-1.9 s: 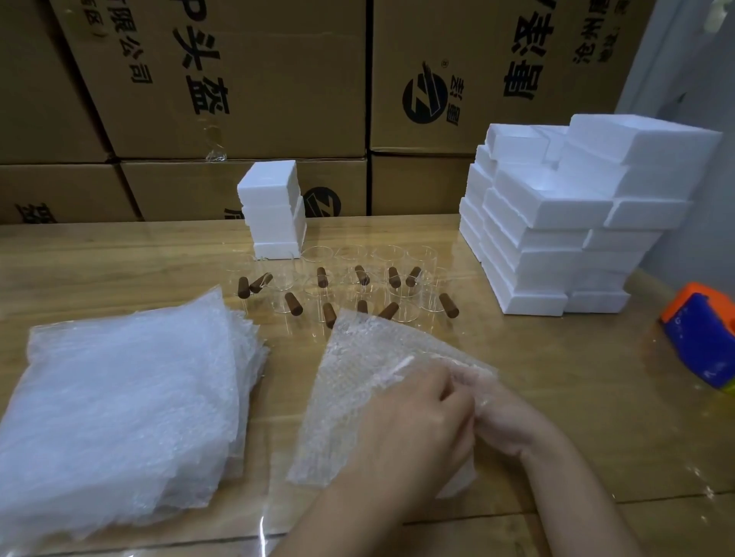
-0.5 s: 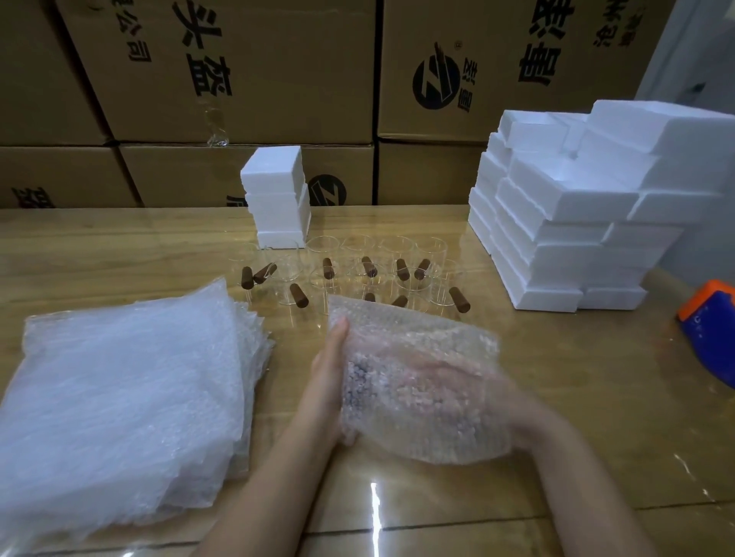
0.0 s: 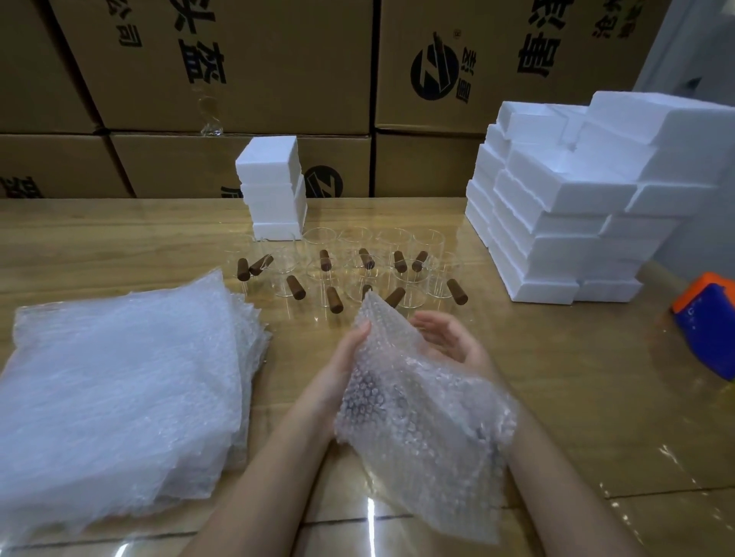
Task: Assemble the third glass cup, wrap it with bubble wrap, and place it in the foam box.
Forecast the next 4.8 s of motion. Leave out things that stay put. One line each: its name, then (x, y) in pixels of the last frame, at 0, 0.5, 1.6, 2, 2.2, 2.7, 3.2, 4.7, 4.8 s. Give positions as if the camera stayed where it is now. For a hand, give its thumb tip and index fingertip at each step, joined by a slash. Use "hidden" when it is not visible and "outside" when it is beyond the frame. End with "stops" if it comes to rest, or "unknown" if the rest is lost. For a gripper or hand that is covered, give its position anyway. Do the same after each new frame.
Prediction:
glass cup with wooden handle: (377, 388) (402, 395) (376, 372) (412, 378) (402, 377) (378, 365) (411, 372) (397, 359) (386, 350)
bubble wrap sheet: (423, 413) (423, 421) (376, 371) (414, 378) (404, 375) (378, 361) (412, 369) (397, 353) (386, 344)
left hand: (377, 322)/(403, 334) (418, 346)/(426, 354) (379, 351)/(377, 316) (420, 420)/(413, 310) (404, 384)/(407, 312) (383, 360)/(381, 321) (430, 407)/(423, 321) (378, 362)/(387, 323) (367, 354)/(380, 321)
right hand: (413, 352)/(409, 321) (416, 360)/(410, 331) (378, 378)/(395, 318) (427, 341)/(422, 335) (394, 366)/(409, 334) (365, 381)/(391, 324) (426, 367)/(424, 339) (402, 372)/(406, 314) (391, 367)/(413, 302)

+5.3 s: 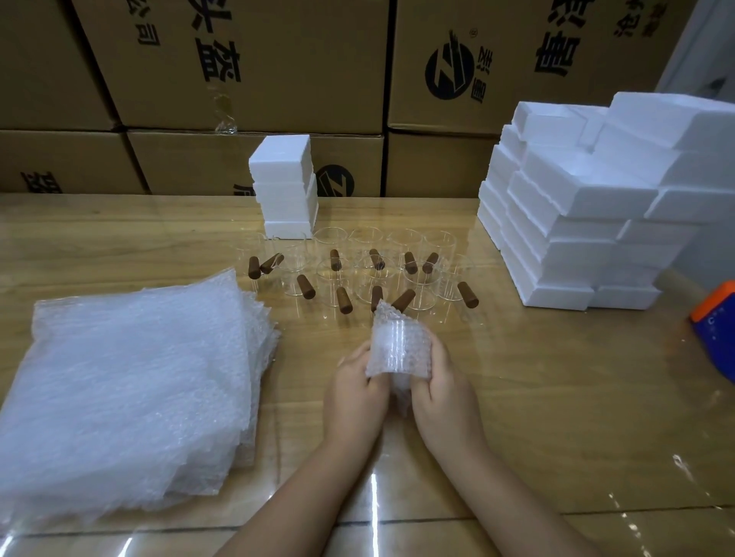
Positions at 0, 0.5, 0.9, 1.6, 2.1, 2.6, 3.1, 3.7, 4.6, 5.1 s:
glass cup with wooden handle: (399, 359) (407, 357) (403, 358) (409, 355) (399, 364) (392, 363) (427, 380) (381, 364) (395, 388) (396, 398)
bubble wrap sheet: (400, 350) (407, 348) (403, 353) (409, 351) (399, 361) (392, 359) (428, 380) (379, 362) (395, 388) (394, 398)
left hand: (382, 364)/(402, 364) (397, 364)/(356, 292) (384, 374)/(384, 323) (409, 370)/(366, 301) (375, 378)/(388, 330) (380, 369)/(383, 328) (436, 405)/(427, 338) (416, 385)/(383, 330) (425, 399)/(405, 338) (426, 421)/(406, 347)
right hand: (415, 370)/(419, 318) (421, 363)/(419, 348) (425, 368)/(425, 358) (412, 360)/(424, 328) (410, 386)/(418, 348) (405, 373)/(405, 334) (436, 365)/(413, 345) (401, 380)/(391, 356) (382, 385)/(386, 382) (361, 412)/(374, 401)

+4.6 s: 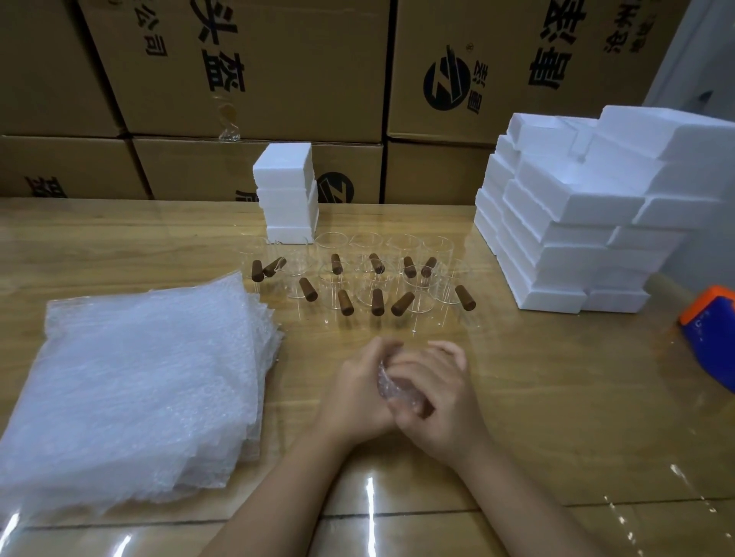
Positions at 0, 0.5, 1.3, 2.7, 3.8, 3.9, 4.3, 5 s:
glass cup with wooden handle: (396, 385) (397, 395) (386, 371) (376, 358) (389, 368) stops
bubble wrap sheet: (396, 385) (397, 395) (394, 377) (383, 360) (383, 368) (385, 369) (395, 369) (395, 369)
white foam box tray: (577, 188) (577, 188) (575, 184) (426, 394) (421, 402) stops
left hand: (425, 396)/(405, 338) (426, 417)/(406, 347) (407, 377)/(385, 343) (391, 363)/(377, 326) (347, 343)/(351, 346) stops
right hand: (384, 382)/(388, 380) (363, 408)/(376, 399) (554, 202)/(579, 182) (470, 332)/(444, 335) (418, 335)/(426, 363) (421, 339)/(424, 364) (423, 315)/(423, 330) (378, 391)/(376, 325)

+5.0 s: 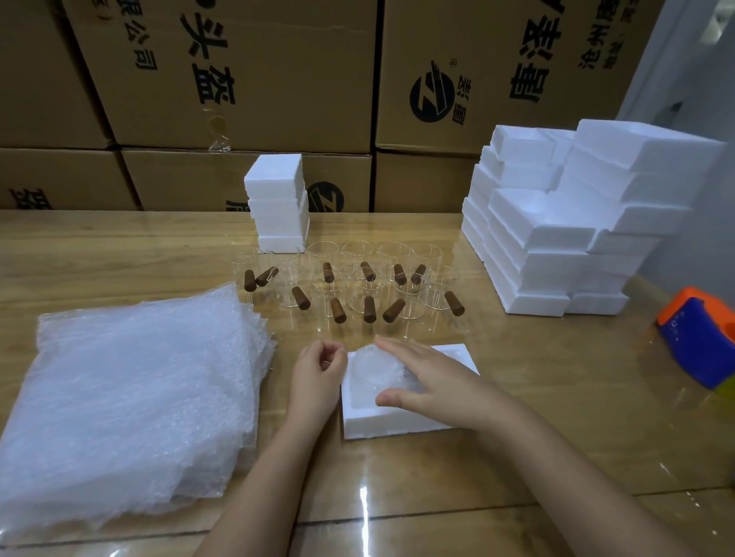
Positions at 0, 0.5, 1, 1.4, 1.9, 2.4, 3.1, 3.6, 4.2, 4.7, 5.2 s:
white foam box tray: (413, 397) (413, 397) (413, 397) (413, 397) (413, 397) (413, 397) (413, 397) (413, 397) (435, 423) (417, 309) (381, 276)
white foam box lid: (540, 219) (530, 214) (496, 214) (422, 241) (421, 330) (418, 361) (420, 365) (420, 367) (427, 361) (411, 276) (381, 244)
left hand: (341, 348)/(345, 350) (341, 346)/(345, 347) (341, 346)/(345, 347) (332, 341)/(342, 347) (311, 327)/(321, 340) (356, 347)/(336, 364) (355, 348)/(343, 357) (361, 347)/(340, 335) (373, 345)/(360, 364) (357, 269)/(312, 253) (311, 315)/(348, 249)
right hand: (371, 396)/(368, 331) (534, 225)/(556, 194) (503, 237)/(529, 190) (463, 285)/(479, 221) (483, 316)/(465, 316) (460, 327)/(452, 343) (453, 328)/(454, 317) (453, 329)/(451, 319) (465, 318)/(469, 353) (467, 284)/(451, 273) (436, 237)/(422, 253)

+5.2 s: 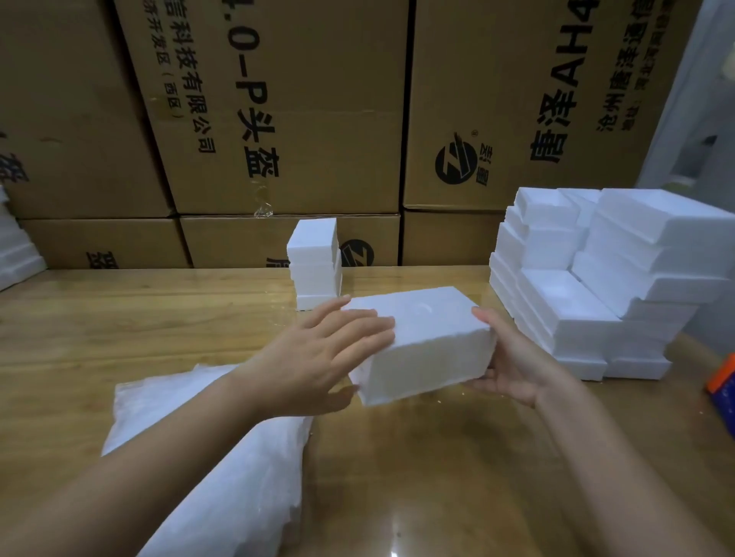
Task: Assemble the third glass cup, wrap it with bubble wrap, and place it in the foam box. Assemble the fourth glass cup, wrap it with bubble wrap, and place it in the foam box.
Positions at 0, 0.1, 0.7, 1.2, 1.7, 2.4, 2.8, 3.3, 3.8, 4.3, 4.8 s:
white foam box tray: (423, 373) (417, 370) (312, 218) (317, 221) (322, 225) (322, 224) (310, 229) stops
white foam box lid: (418, 327) (412, 327) (307, 193) (312, 198) (318, 202) (317, 201) (308, 205) stops
glass cup with wooden handle: (471, 356) (471, 356) (471, 356) (471, 356) (471, 356) (471, 356) (471, 356) (471, 356) (471, 356) (471, 356) (495, 353)
left hand: (353, 390)/(387, 330) (354, 395)/(384, 323) (293, 254)/(289, 188) (309, 242)/(313, 193) (316, 248)/(318, 201) (327, 232)/(315, 198) (307, 183)/(310, 199) (403, 253)/(413, 262) (407, 406)/(411, 428) stops
right hand: (468, 312)/(454, 323) (459, 308)/(445, 324) (511, 369)/(495, 391) (505, 380)/(496, 405) (503, 381)/(495, 405) (503, 380)/(495, 406) (503, 380)/(494, 405) (493, 379)/(486, 406) (439, 409)/(441, 432) (480, 386)/(471, 369) (517, 374)/(507, 366)

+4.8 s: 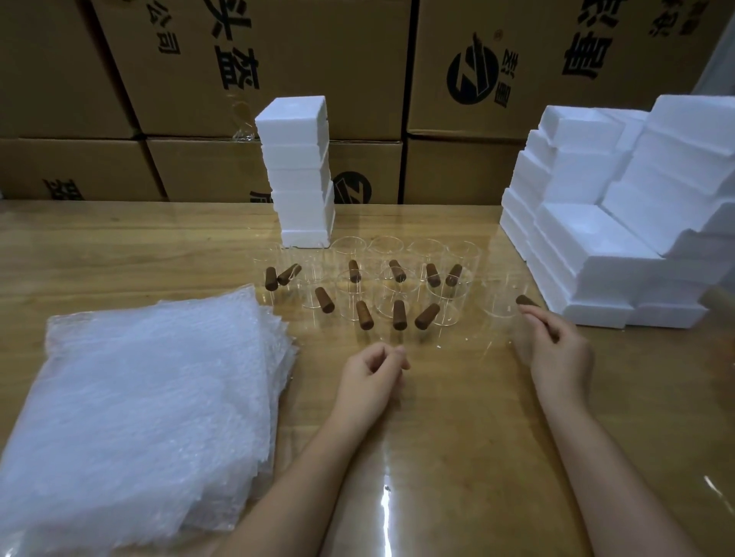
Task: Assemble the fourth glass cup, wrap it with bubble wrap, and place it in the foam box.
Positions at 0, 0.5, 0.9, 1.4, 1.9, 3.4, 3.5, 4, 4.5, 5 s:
glass cup with wooden handle: (506, 294) (386, 336) (396, 342) (412, 347) (405, 345) (375, 350) (380, 353) (410, 362) (378, 354) (385, 349)
left hand: (400, 346)/(405, 370) (371, 316)/(374, 312) (395, 333)/(387, 311) (393, 328)/(414, 323) (408, 342)/(389, 335) (350, 322)/(399, 333) (354, 322)/(403, 337) (387, 328)/(409, 356) (348, 323)/(386, 336) (357, 325)/(397, 340)
right hand: (532, 317)/(521, 308) (432, 350)/(414, 348) (415, 359)/(412, 360) (426, 353)/(436, 380) (417, 373)/(423, 387) (408, 373)/(391, 335) (411, 372)/(391, 334) (423, 353)/(417, 307) (412, 366)/(409, 315) (400, 381)/(397, 326)

